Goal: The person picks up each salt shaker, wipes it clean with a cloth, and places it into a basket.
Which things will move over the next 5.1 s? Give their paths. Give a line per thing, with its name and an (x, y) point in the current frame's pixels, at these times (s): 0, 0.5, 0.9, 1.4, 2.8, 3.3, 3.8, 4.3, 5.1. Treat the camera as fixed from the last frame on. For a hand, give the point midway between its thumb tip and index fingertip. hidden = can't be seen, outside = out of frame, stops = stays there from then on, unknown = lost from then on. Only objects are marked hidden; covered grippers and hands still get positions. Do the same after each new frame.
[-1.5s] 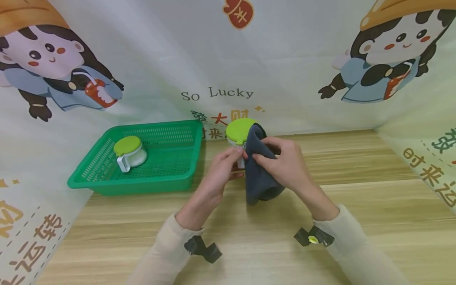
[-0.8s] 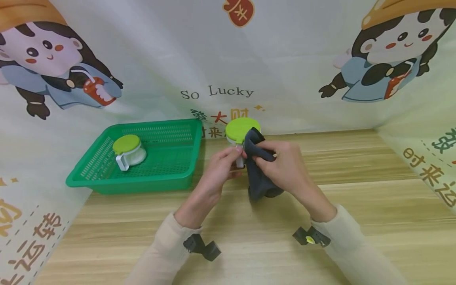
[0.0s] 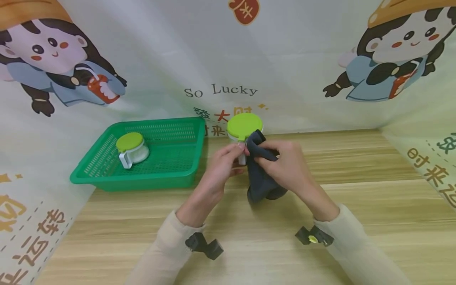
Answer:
dark gray cloth: (262, 173) (261, 171) (266, 182) (264, 174) (264, 173) (266, 172) (264, 175) (271, 167) (271, 169)
right hand: (248, 154) (249, 151) (249, 160) (250, 154) (252, 151) (252, 151) (251, 152) (261, 144) (260, 146)

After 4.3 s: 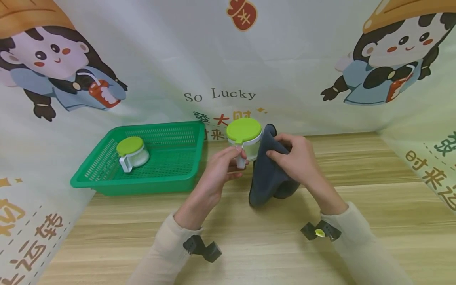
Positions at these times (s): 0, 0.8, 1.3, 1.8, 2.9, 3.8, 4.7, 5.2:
dark gray cloth: (270, 170) (270, 171) (271, 170) (280, 164) stops
right hand: (260, 147) (259, 149) (261, 147) (269, 142) stops

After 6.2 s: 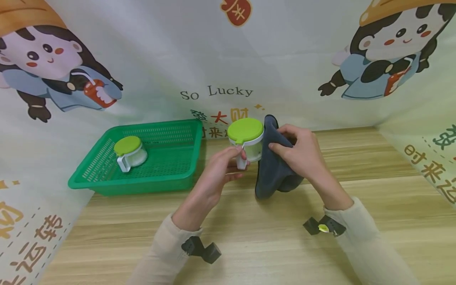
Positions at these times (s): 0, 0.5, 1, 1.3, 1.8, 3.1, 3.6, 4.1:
salt shaker with green lid: (247, 140) (246, 140) (246, 140) (247, 140) (244, 138) (272, 158) (195, 121) (157, 137)
dark gray cloth: (275, 162) (275, 162) (274, 162) (274, 162) (268, 168) hidden (307, 136) (301, 136)
left hand: (236, 153) (236, 153) (236, 153) (237, 153) (236, 152) (234, 162) (179, 135) (153, 135)

